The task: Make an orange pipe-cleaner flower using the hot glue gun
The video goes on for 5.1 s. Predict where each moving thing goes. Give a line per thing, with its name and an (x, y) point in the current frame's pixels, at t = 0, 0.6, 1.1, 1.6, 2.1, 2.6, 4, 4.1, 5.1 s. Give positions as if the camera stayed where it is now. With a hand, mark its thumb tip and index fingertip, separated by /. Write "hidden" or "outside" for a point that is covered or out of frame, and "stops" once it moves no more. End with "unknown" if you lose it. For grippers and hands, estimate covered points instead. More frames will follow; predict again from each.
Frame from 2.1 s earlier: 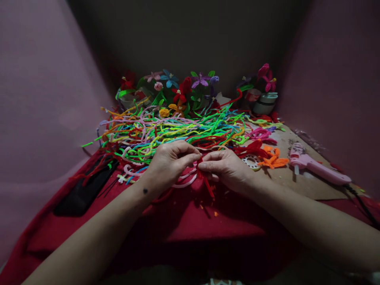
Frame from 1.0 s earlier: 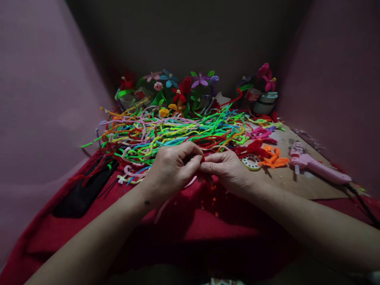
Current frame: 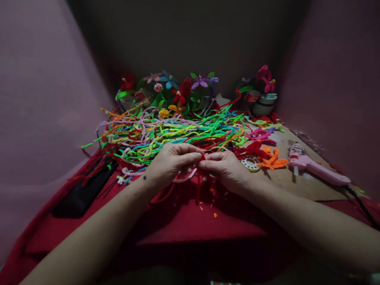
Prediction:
red pipe-cleaner petal: (201, 162) (199, 165) (202, 175) (198, 171) (203, 163) (206, 159) (210, 158) (212, 158) (209, 154)
left hand: (202, 156)/(204, 157) (199, 154)/(198, 159) (205, 156)/(198, 166) (207, 156)/(197, 165) (206, 153)/(201, 161) (207, 162)/(206, 169) (211, 173)/(206, 182) (209, 169)/(205, 177) (206, 157)/(204, 159)
right hand: (200, 165)/(201, 171) (195, 170)/(196, 180) (195, 170)/(200, 180) (198, 167)/(200, 180) (201, 163)/(204, 169) (204, 155)/(204, 160) (210, 149)/(217, 154) (210, 149)/(217, 153) (208, 153)/(212, 157)

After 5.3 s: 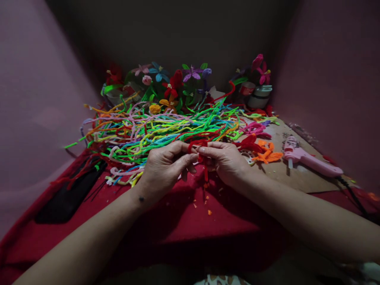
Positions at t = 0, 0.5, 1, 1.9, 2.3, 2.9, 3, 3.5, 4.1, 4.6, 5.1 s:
red pipe-cleaner petal: (201, 150) (200, 150) (200, 151) (202, 151) (202, 151) (201, 155) (199, 153) (192, 142) (198, 145) (195, 147) (193, 149)
left hand: (199, 156)/(197, 157) (199, 160)/(197, 163) (202, 161)/(198, 164) (205, 166)/(199, 158) (199, 155)/(198, 161) (199, 161)/(198, 167) (198, 157)/(196, 164) (190, 151)/(187, 150) (195, 159)/(193, 155) stops
right hand: (199, 150)/(201, 151) (199, 152)/(202, 155) (199, 153)/(203, 156) (200, 150)/(204, 152) (200, 149)/(203, 151) (200, 147)/(199, 152) (199, 148)/(199, 153) (194, 158)/(191, 163) (198, 151)/(201, 153) (198, 158)/(198, 160) (197, 160)/(198, 163)

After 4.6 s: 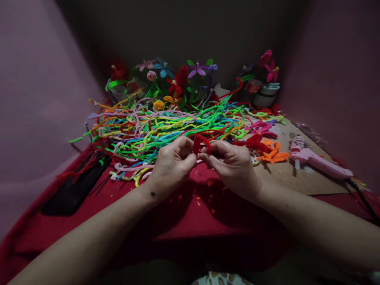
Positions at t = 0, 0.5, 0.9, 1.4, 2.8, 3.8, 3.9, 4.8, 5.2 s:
red pipe-cleaner petal: (201, 144) (198, 147) (198, 149) (198, 147) (201, 141) (207, 150) (206, 150) (203, 145) (202, 154)
left hand: (199, 156)/(199, 153) (200, 158)/(199, 153) (198, 158)/(199, 153) (199, 159)/(200, 153) (207, 153)/(203, 150) (202, 157)/(197, 165) (200, 159)/(195, 167) (204, 157)/(198, 158) (201, 149)/(201, 151)
right hand: (203, 155)/(203, 157) (202, 158)/(203, 160) (204, 158)/(203, 164) (205, 156)/(201, 157) (203, 151)/(202, 158) (210, 137)/(212, 143) (211, 137)/(213, 143) (201, 151)/(204, 158) (196, 160)/(204, 172)

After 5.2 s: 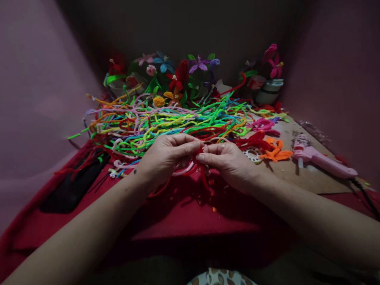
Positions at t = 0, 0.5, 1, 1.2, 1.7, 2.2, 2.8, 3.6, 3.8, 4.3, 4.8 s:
red pipe-cleaner petal: (203, 152) (202, 170) (202, 171) (202, 147) (207, 143) (209, 140) (208, 141) (201, 150) (201, 150) (200, 157) (208, 141)
left hand: (202, 146)/(202, 149) (201, 149)/(199, 157) (202, 152)/(196, 160) (203, 151)/(198, 157) (196, 149)/(194, 155) (210, 159)/(204, 166) (205, 145)/(201, 155) (201, 152)/(197, 151) (202, 153)/(201, 149) (201, 151)/(203, 154) (203, 149)/(197, 154)
right hand: (197, 158)/(205, 170) (195, 166)/(205, 175) (195, 166)/(206, 175) (198, 157)/(209, 166) (202, 147)/(213, 156) (205, 144)/(214, 151) (204, 148)/(210, 154) (198, 159)/(202, 162) (197, 160)/(202, 165) (197, 161)/(205, 169) (203, 147)/(206, 150)

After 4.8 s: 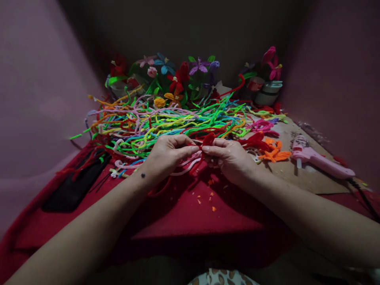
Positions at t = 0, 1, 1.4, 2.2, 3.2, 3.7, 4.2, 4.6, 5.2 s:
red pipe-cleaner petal: (207, 142) (208, 143) (209, 143) (211, 144) (208, 144) (211, 143) (208, 142) (205, 140) (215, 131)
left hand: (203, 149)/(197, 154) (204, 152)/(203, 151) (201, 149)/(202, 151) (201, 156)/(198, 158) (199, 151)/(200, 163) (204, 157)/(200, 165) (206, 159)/(198, 167) (203, 154)/(195, 159) (217, 138)/(211, 145)
right hand: (203, 148)/(206, 151) (205, 149)/(209, 156) (205, 148)/(208, 155) (204, 153)/(215, 157) (203, 150)/(202, 154) (204, 149)/(203, 150) (212, 135)/(209, 147) (216, 132)/(208, 147) (193, 191)/(188, 190)

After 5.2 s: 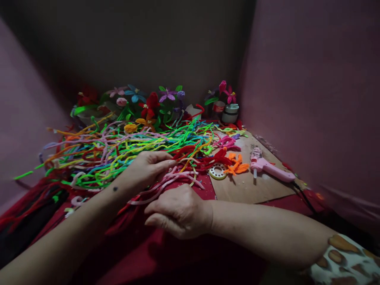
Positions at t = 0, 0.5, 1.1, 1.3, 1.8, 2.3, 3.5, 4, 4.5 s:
red pipe-cleaner petal: (181, 154) (214, 155) (215, 149) (211, 156) stops
bunch of red pipe-cleaner petals: (220, 158) (221, 155) (219, 149) (216, 152) stops
pale pink pipe cleaners: (172, 179) (172, 179) (172, 179) (172, 179) (172, 179) (176, 173) (169, 158) (160, 166) (160, 166)
left hand: (178, 163)/(174, 170) (218, 160)/(212, 165) (214, 153)/(210, 158) (207, 149)/(206, 149) (151, 199)/(155, 187) (155, 180)/(153, 181) (148, 160)/(152, 159) (135, 170)/(137, 177) (122, 186)/(123, 190)
right hand: (147, 225)/(148, 223) (145, 219)/(153, 218) (146, 219)/(151, 217) (146, 225)/(156, 224) (148, 237)/(161, 238) (149, 234)/(157, 238) (150, 229)/(157, 234) stops

